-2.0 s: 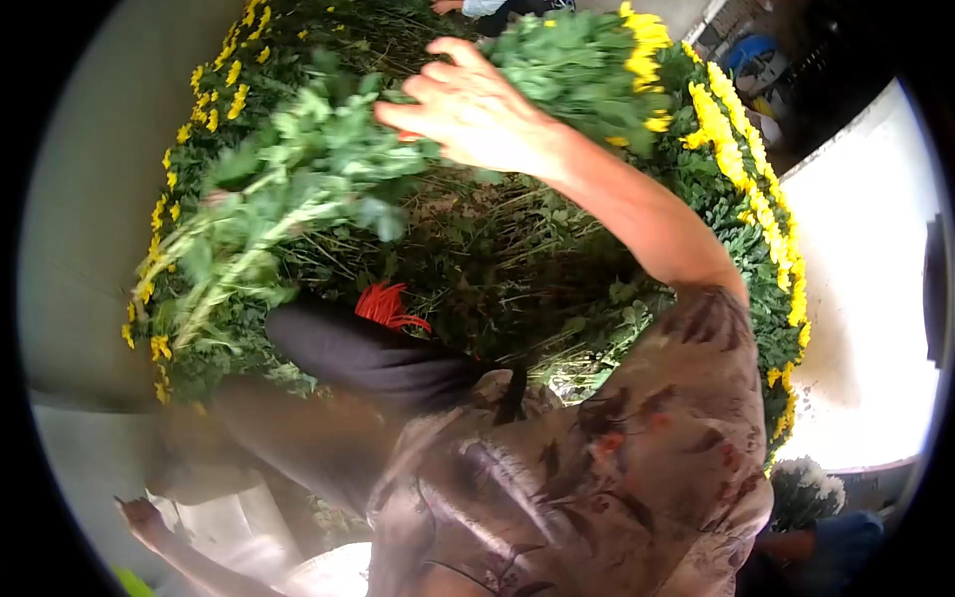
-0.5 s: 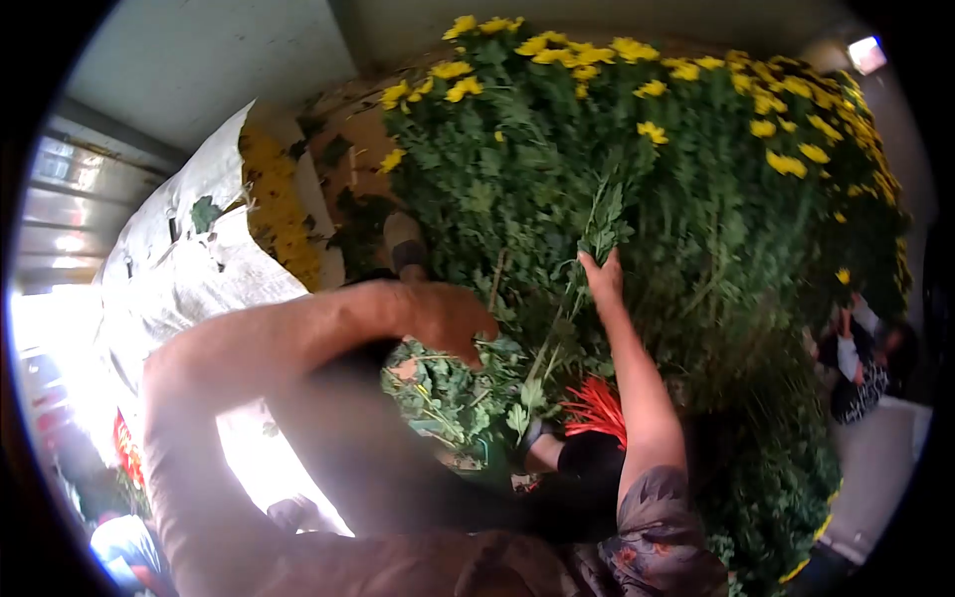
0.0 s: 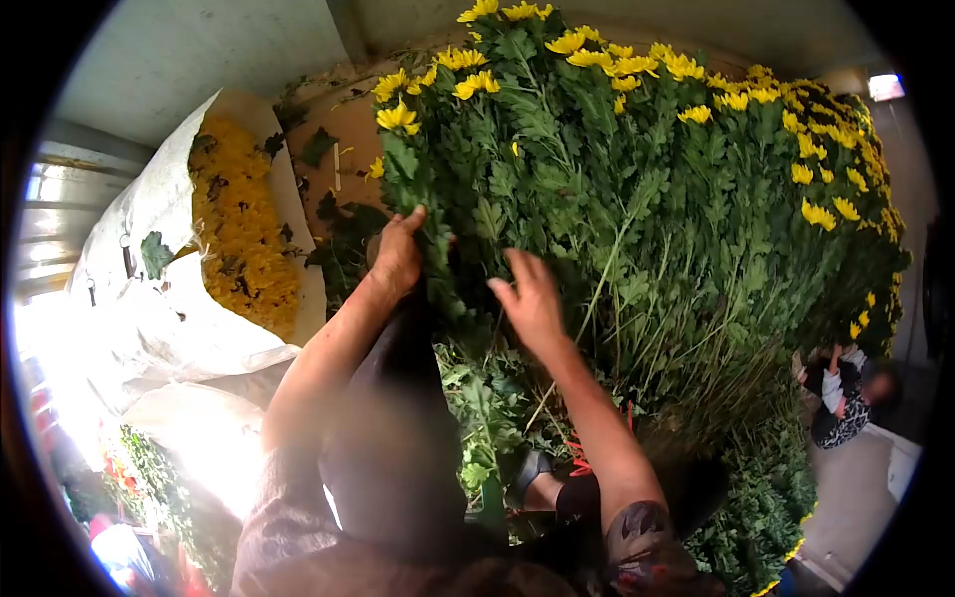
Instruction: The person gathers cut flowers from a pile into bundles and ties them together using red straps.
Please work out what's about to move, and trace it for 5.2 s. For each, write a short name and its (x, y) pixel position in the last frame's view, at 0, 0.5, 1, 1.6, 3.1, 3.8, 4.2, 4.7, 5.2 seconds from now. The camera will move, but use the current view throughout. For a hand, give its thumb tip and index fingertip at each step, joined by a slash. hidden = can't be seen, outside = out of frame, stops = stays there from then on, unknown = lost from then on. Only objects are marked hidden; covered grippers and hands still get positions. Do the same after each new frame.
armful of yellow chrysanthemums: (470, 201) (473, 194) (555, 203) (639, 194) hidden hidden hidden hidden hidden
armful of yellow chrysanthemums: hidden hidden hidden (487, 187) (492, 192) (477, 222) (762, 312) (687, 275) hidden
left hand: (428, 204)/(433, 206) (453, 211)/(464, 218) (517, 217)/(532, 217) (751, 252)/(682, 204) (473, 187)/(482, 198) (471, 250)/(483, 232) (823, 164)/(800, 193) (603, 267)/(576, 234) (405, 382)/(401, 355)
right hand: (492, 288)/(517, 248) (510, 285)/(545, 229) (578, 340)/(640, 263) (625, 311)/(682, 255) (496, 279)/(545, 243) (516, 354)/(568, 286) (747, 319)/(799, 253) (659, 328)/(681, 304) (450, 412)/(471, 378)

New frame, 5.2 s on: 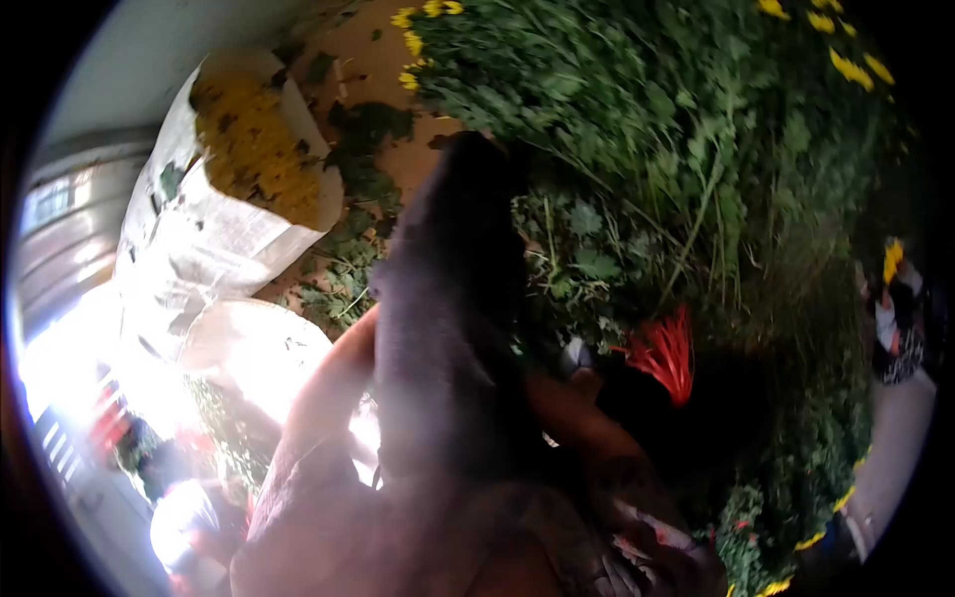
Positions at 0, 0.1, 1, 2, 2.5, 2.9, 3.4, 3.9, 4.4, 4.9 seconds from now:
bunch of yellow chrysanthemums: hidden hidden (542, 118) (632, 19) (581, 61) (406, 40) (438, 22) (452, 11) (498, 31) (470, 55)
yellow chrysanthemum stem: hidden hidden hidden (832, 181) (621, 104) hidden hidden hidden hidden hidden
pair of yellow chrysanthemum stems: hidden hidden hidden hidden hidden hidden (660, 21) hidden (796, 65) (664, 144)
left hand: (431, 265)/(426, 239) (437, 250)/(430, 221) (427, 322)/(423, 288) outside (635, 61)/(639, 83) (435, 13)/(448, 18) (491, 4)/(496, 11) outside (556, 32)/(569, 44) (525, 56)/(541, 66)
right hand: (480, 293)/(500, 255) (494, 281)/(512, 242) (626, 191)/(628, 170) (800, 240)/(781, 237) (624, 250)/(622, 235) (638, 82)/(654, 67) (643, 70)/(646, 46) (816, 2)/outside (824, 64)/(824, 72) (644, 177)/(681, 148)

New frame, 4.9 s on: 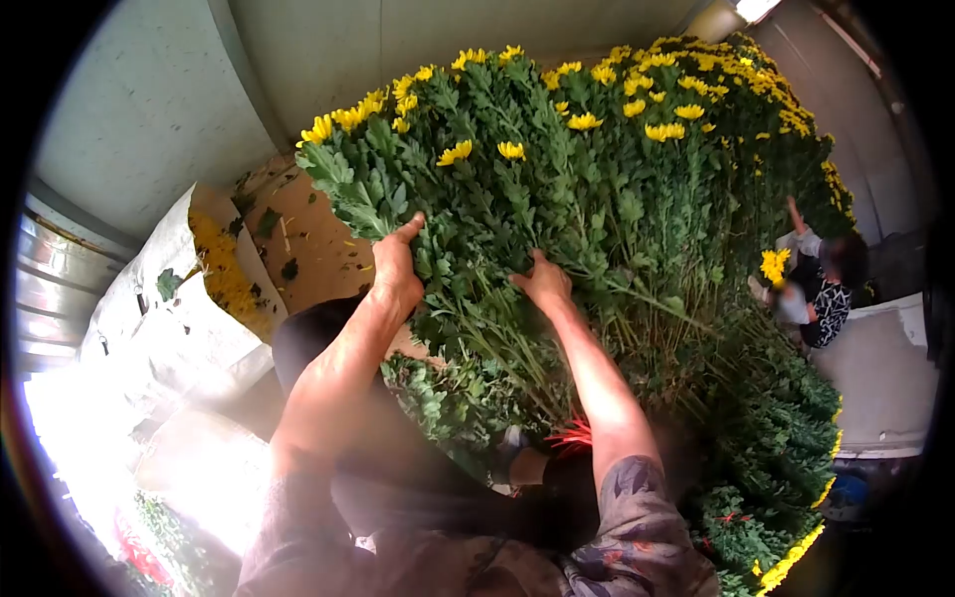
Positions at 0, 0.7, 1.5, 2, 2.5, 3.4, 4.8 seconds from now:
bunch of yellow chrysanthemums: (391, 216) (413, 218) (314, 203) (373, 200) (401, 196) (309, 237) (273, 229)
pair of yellow chrysanthemum stems: (522, 254) (448, 247) hidden hidden hidden hidden hidden
few yellow chrysanthemum stems: hidden hidden (509, 196) (499, 178) (450, 210) hidden hidden
left hand: (420, 214)/(430, 219) (426, 215)/(438, 222) (347, 204)/(346, 199) (399, 193)/(402, 193) (415, 192)/(411, 196) (342, 248)/(345, 234) (308, 235)/(305, 224)
right hand: (513, 280)/(536, 253) (474, 290)/(470, 269) (543, 251)/(546, 241) (533, 251)/(540, 225) (486, 324)/(482, 286) (404, 313)/(398, 300) (445, 193)/(463, 187)

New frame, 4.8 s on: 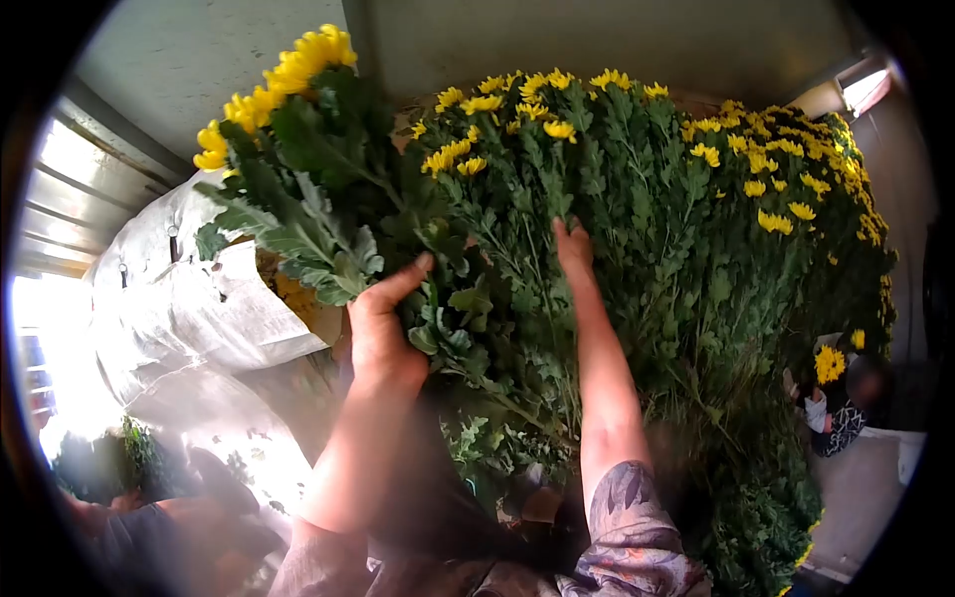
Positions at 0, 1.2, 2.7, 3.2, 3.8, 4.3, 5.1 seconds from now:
bunch of yellow chrysanthemums: (373, 239) (451, 257) (380, 266) (377, 264) (403, 237) (449, 254) (432, 271)
few yellow chrysanthemum stems: (564, 231) (494, 289) hidden hidden hidden hidden hidden
yellow chrysanthemum stem: hidden hidden (584, 267) (579, 323) hidden hidden hidden
left hand: (423, 265)/(415, 241) (513, 286)/(487, 251) (386, 257)/(401, 233) (386, 257)/(399, 232) (422, 245)/(435, 227) (477, 264)/(465, 238) (443, 297)/(429, 256)
right hand: (555, 221)/(572, 216) (509, 363)/(510, 339) (582, 322)/(595, 292) (583, 358)/(590, 330) (601, 259)/(615, 246) (589, 365)/(591, 341) (556, 449)/(565, 377)

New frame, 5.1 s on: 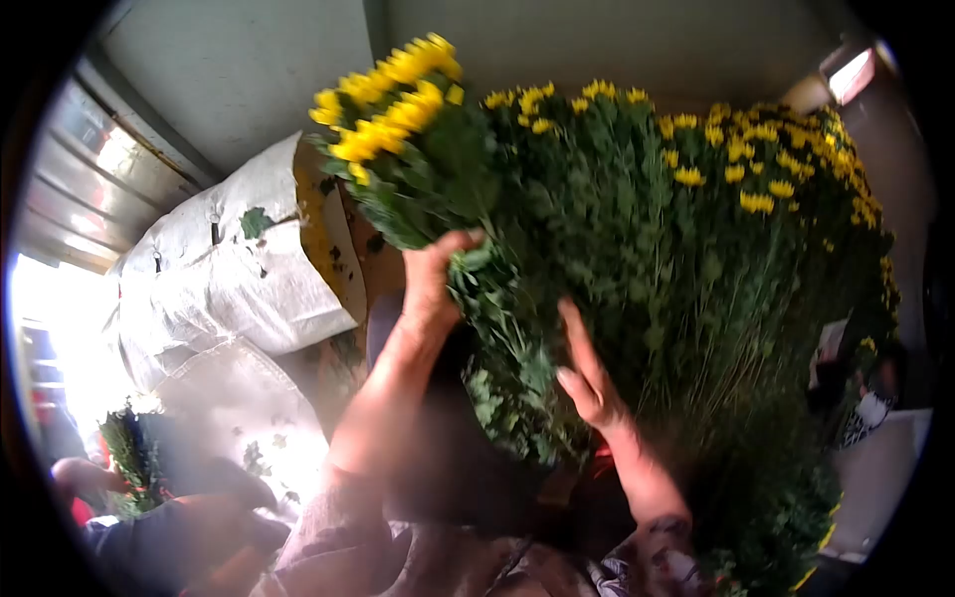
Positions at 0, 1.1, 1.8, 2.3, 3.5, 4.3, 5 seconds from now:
bunch of yellow chrysanthemums: (455, 224) (351, 299) (337, 296) (323, 303) (324, 293) (479, 202) (512, 210)
handful of yellow chrysanthemums: hidden (580, 254) (566, 242) (546, 212) (490, 234) (648, 187) hidden
left hand: (464, 241)/(452, 216) (382, 328)/(401, 339) (408, 335)/(426, 345) (413, 342)/(430, 351) (409, 347)/(427, 354) (520, 211)/(500, 192) (551, 265)/(540, 232)
right hand: (562, 371)/(564, 307) (586, 268)/(593, 269) (569, 267)/(584, 254) (551, 226)/(566, 217) (508, 263)/(517, 213) (641, 311)/(677, 257) (502, 372)/(556, 287)

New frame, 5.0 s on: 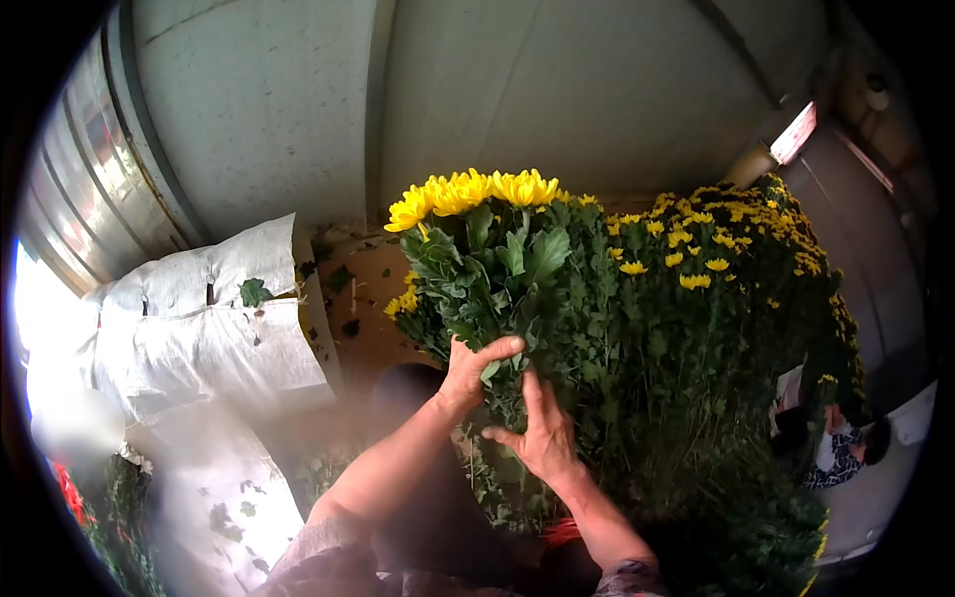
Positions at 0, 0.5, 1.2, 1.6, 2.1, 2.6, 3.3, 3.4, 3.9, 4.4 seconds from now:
bunch of yellow chrysanthemums: (492, 306) (534, 335) (787, 532) (621, 500) (617, 499) (672, 408) (573, 421) (568, 426) (602, 459) (533, 497)
red strap: hidden hidden hidden hidden hidden hidden (642, 526) (660, 531) (646, 514) (586, 474)
left hand: (521, 346)/(511, 322) (549, 399)/(557, 364) (765, 480)/(811, 455) (563, 483)/(597, 466) (528, 515)/(613, 459) (623, 457)/(659, 403) (520, 469)/(538, 434) (522, 471)/(537, 442) (563, 489)/(553, 479) (559, 516)/(560, 477)
right hand: (486, 426)/(526, 361) (567, 397)/(595, 354) outside/(717, 587) outside (627, 502)/(647, 474) (626, 548)/(617, 544) (640, 524)/(635, 518) (670, 533)/(664, 530) (613, 519)/(609, 512) (603, 472)/(597, 474)

